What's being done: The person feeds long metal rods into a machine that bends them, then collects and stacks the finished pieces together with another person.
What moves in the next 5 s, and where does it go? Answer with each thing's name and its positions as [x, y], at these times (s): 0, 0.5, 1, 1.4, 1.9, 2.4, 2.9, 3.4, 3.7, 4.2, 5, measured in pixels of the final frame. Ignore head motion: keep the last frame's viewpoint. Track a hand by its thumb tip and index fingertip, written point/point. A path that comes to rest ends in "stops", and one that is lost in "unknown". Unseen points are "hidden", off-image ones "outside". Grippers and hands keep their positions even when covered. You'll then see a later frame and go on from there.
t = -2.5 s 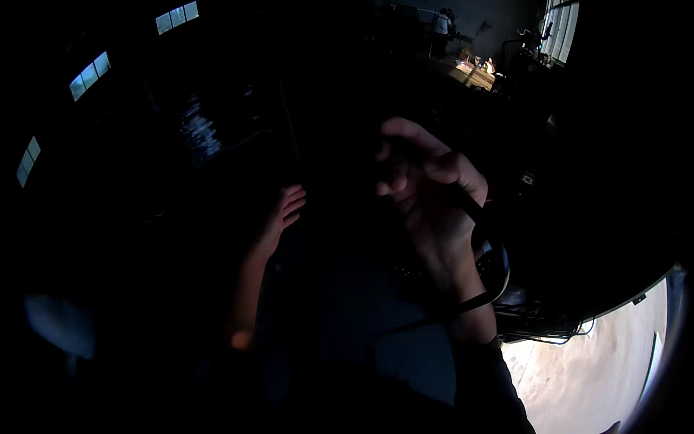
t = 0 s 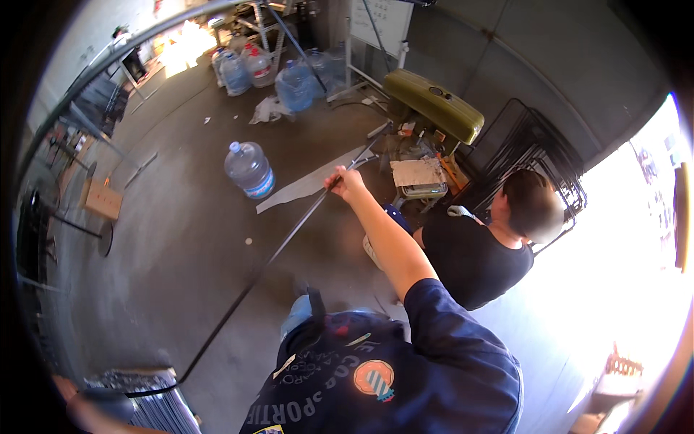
black U-shaped metal tube frame: [76, 92] [232, 94] [291, 94] [368, 114] [380, 140] [379, 139] [377, 140] [371, 144] [370, 148] [374, 150] [376, 149]
right hand: [339, 166]/[336, 168] [383, 175]/[379, 180] [409, 169]/[406, 181] [441, 119]/[429, 109] [426, 130]/[423, 132] [418, 122]/[416, 123] [411, 127]/[411, 127] [403, 129]/[402, 128] [401, 132]/[400, 131] [402, 134]/[400, 134] [407, 133]/[405, 135]

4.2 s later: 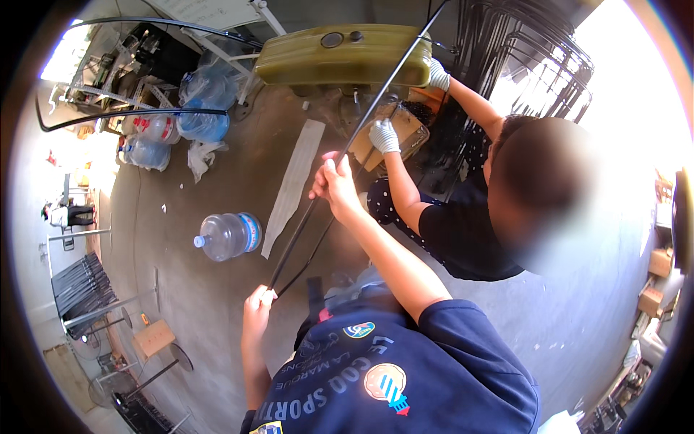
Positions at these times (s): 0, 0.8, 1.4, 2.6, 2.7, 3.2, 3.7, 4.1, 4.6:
black U-shaped metal tube frame: [308, 214] [305, 217] [308, 224] [313, 230] [308, 229] [239, 226] [170, 312] [129, 367] hidden
left hand: [269, 293]/[273, 299] [271, 288]/[271, 298] [129, 336]/[129, 338] [292, 274]/[287, 284] [285, 275]/[281, 286] [202, 340]/[202, 345] outside [154, 428]/[154, 426] unknown
right hand: [326, 160]/[324, 159] [331, 153]/[332, 157] [335, 153]/[340, 168] [329, 173]/[329, 182] [320, 175]/[319, 183] [203, 265]/[213, 297] [141, 418]/[169, 433] [120, 334]/[141, 356] [145, 133]/[126, 154]

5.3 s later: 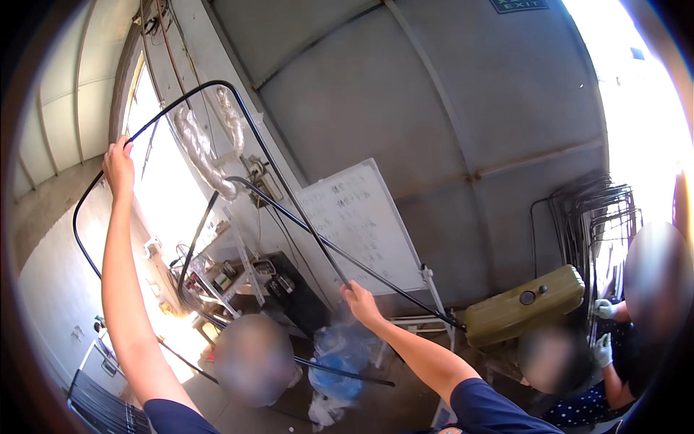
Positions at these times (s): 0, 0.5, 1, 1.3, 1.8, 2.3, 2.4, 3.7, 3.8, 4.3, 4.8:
black U-shaped metal tube frame: [260, 141] [348, 250] [474, 274] stops
right hand: [347, 292]/[345, 289] [352, 304]/[353, 304] outside unknown

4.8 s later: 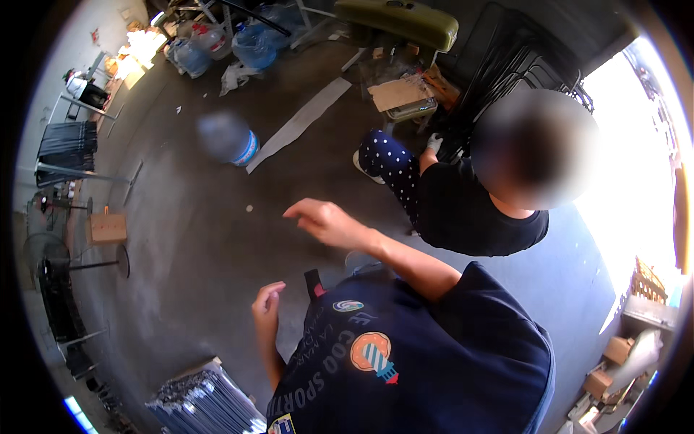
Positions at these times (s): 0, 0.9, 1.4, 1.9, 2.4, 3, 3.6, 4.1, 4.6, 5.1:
black U-shaped metal tube frame: hidden hidden hidden hidden outside outside outside outside outside [327, 2]
left hand: [275, 292]/[283, 287] [171, 34]/[186, 15] outside outside outside outside outside outside outside outside
right hand: [305, 223]/[292, 215] [342, 119]/[339, 106] [362, 33]/[360, 25] [389, 55]/[390, 47] [484, 14]/[501, 24] outside outside [363, 66]/[366, 67] [352, 39]/[354, 45] [340, 5]/[344, 10]

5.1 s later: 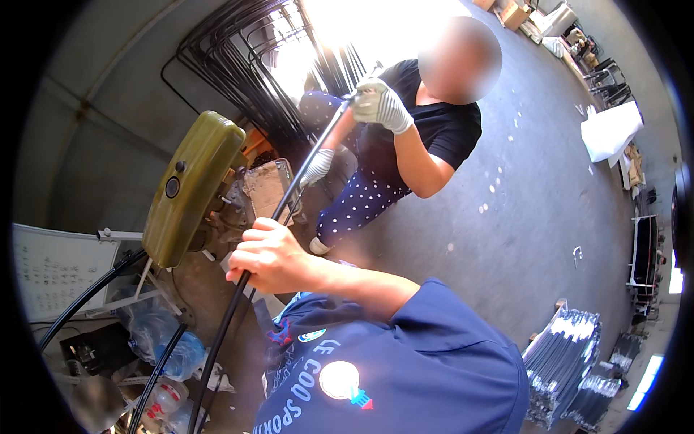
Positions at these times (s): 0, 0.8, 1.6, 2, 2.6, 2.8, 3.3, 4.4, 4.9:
black U-shaped metal tube frame: [236, 295] [206, 279] [224, 281] [234, 279] [242, 281] [244, 280] [246, 279] [253, 288] [252, 286]
left hand: outside outside [252, 417]/[265, 426] [271, 409]/[271, 412] [292, 402]/[286, 393] [302, 402]/[295, 403] [307, 393]/[300, 393] stops
right hand: [232, 275]/[247, 269] [212, 244]/[204, 248] [220, 244]/[213, 248] [230, 246]/[224, 250] [234, 250]/[231, 251] [232, 253]/[230, 252] [228, 249]/[228, 241] stops

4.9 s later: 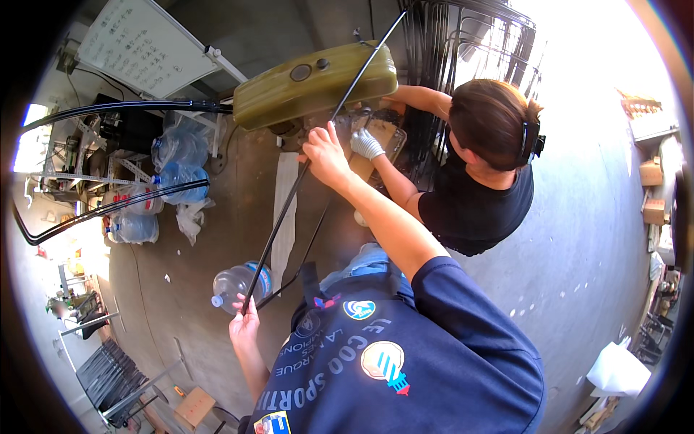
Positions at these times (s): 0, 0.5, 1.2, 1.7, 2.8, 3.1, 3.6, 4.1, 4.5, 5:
black U-shaped metal tube frame: [290, 201] [291, 206] [291, 204] [290, 200] [287, 204] [290, 198] [249, 227] [226, 242] [222, 279] [116, 363]
left hand: [239, 306]/[235, 302] [244, 308]/[240, 304] [246, 307]/[242, 301] [243, 310]/[243, 298] [241, 315]/[244, 302] [237, 316]/[239, 304] [210, 343]/[206, 335] [169, 433]/[163, 431] outside unknown
right hand: [302, 159]/[309, 155] [302, 163]/[308, 159] [302, 163]/[308, 159] [298, 162]/[304, 159] [297, 165]/[301, 158] [299, 164]/[304, 159] [262, 198]/[264, 192] [208, 334]/[207, 326] [192, 415]/[183, 406] [125, 361]/[124, 346]

